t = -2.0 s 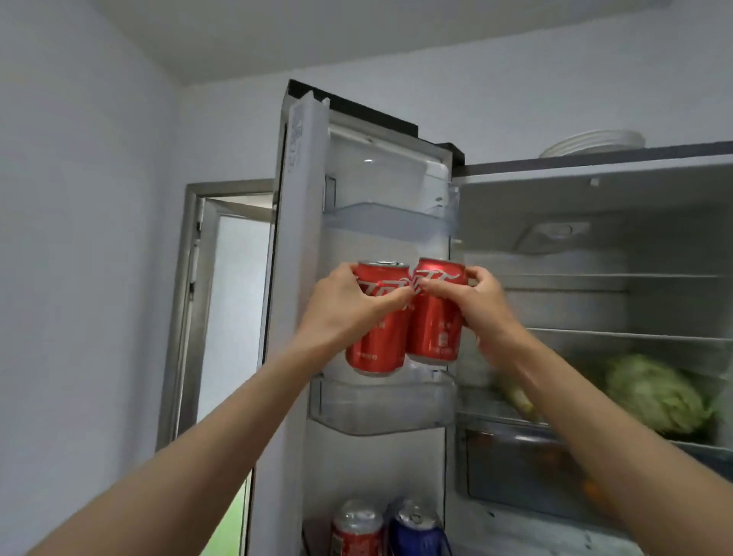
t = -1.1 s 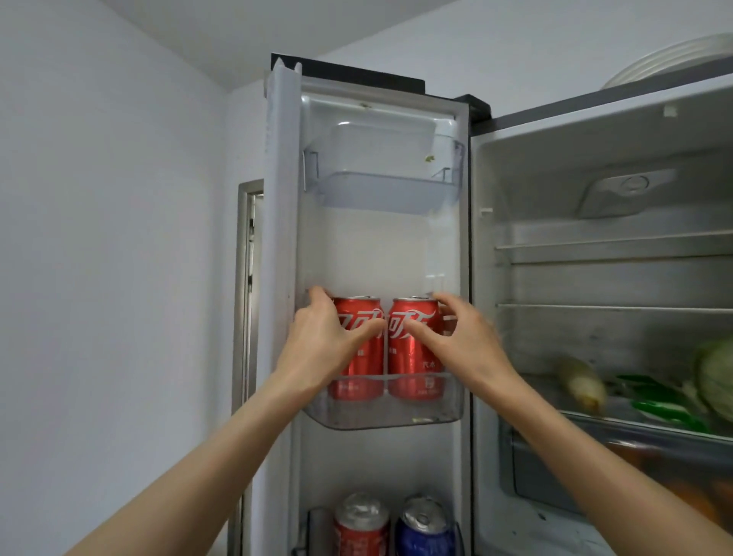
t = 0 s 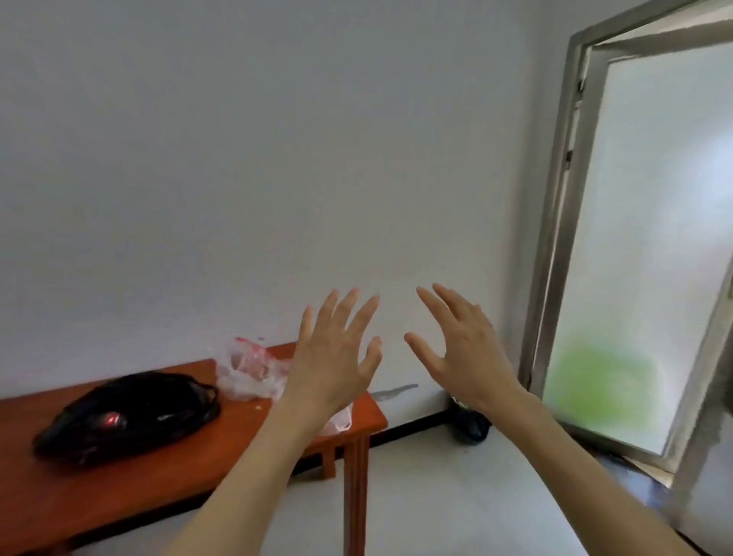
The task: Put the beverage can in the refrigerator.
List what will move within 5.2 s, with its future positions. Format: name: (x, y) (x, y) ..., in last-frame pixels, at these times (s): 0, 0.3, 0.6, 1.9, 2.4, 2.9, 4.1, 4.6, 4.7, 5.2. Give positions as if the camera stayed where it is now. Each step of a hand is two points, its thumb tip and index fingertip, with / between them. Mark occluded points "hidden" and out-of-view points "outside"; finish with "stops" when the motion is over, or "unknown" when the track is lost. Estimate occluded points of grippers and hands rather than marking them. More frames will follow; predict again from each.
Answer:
red cola can: (109, 422) (109, 422) (109, 422) (107, 434) (126, 397) (234, 383) outside outside hidden outside
left hand: (381, 332)/(377, 287) (227, 398)/(226, 359) (155, 424)/(154, 397) (89, 425)/(94, 405) (93, 413)/(99, 395) (209, 382)/(226, 366) outside outside outside outside
right hand: (404, 330)/(418, 283) (253, 391)/(271, 352) (175, 408)/(190, 376) (100, 436)/(113, 413) (115, 394)/(136, 383) (241, 371)/(258, 375) outside unknown

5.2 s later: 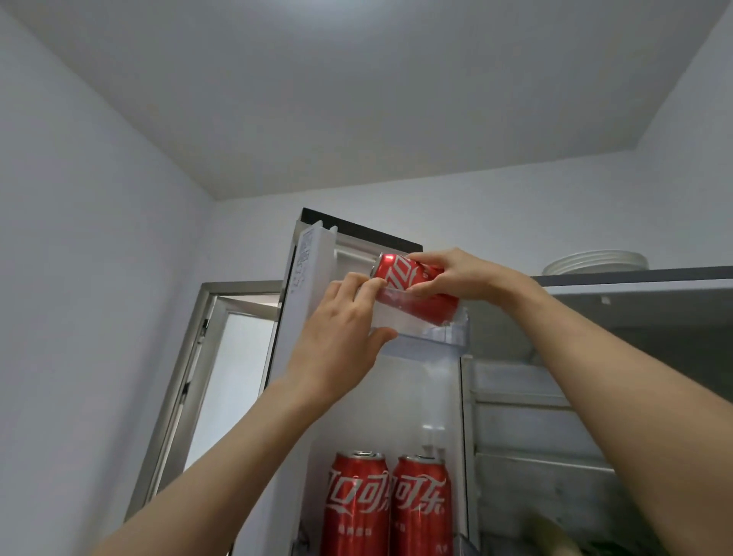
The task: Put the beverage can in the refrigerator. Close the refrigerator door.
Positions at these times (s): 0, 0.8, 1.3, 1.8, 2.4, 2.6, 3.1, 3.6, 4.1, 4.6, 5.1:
red cola can: (415, 288) (402, 311) (403, 330) (403, 330) hidden hidden hidden hidden hidden hidden hidden
left refrigerator door: (361, 413) (361, 413) (346, 533) (315, 530) (483, 536) (552, 536) (556, 518) (535, 476) (527, 484) (527, 472) (520, 471)
left hand: (398, 324)/(384, 270) (373, 334)/(376, 280) (278, 533)/(261, 450) (269, 539)/(267, 450) (494, 526)/(456, 411) (603, 549)/(561, 435) outside/(671, 466) (569, 538)/(541, 465) (568, 534)/(539, 469) (572, 540)/(543, 473) outside/(548, 485)
right hand: (406, 292)/(391, 268) (414, 300)/(411, 289) outside/(321, 531) outside/(348, 551) outside outside/(685, 548) outside outside/(671, 527) outside/(663, 516) outside/(659, 518) outside/(660, 518)

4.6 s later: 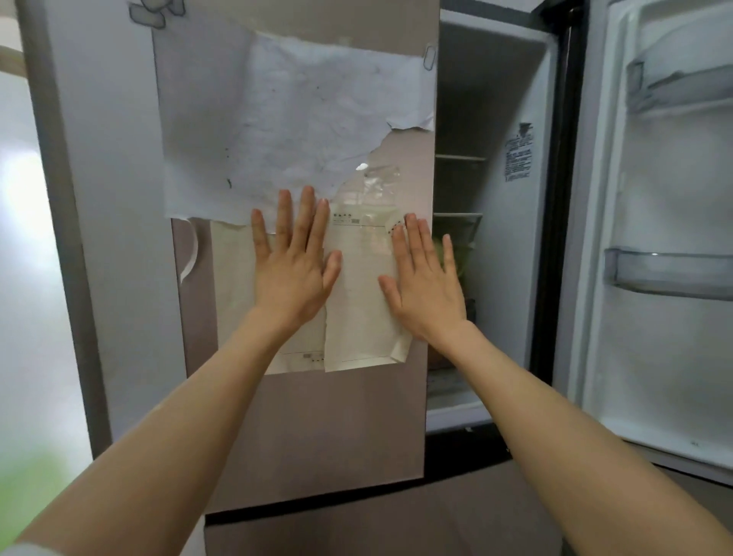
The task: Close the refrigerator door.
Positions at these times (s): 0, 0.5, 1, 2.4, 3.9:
left refrigerator door: (307, 218) (302, 220) (298, 221) (303, 234) (303, 234)
right refrigerator door: (659, 235) (659, 235) (659, 235) (659, 235) (526, 231)
left hand: (336, 251)/(318, 200) (344, 263)/(321, 210) (343, 263)/(322, 217) outside/(719, 247) (327, 268)/(316, 224)
right hand: (383, 272)/(403, 221) (380, 273)/(403, 224) (379, 272)/(395, 225) outside (439, 246)/(460, 197)

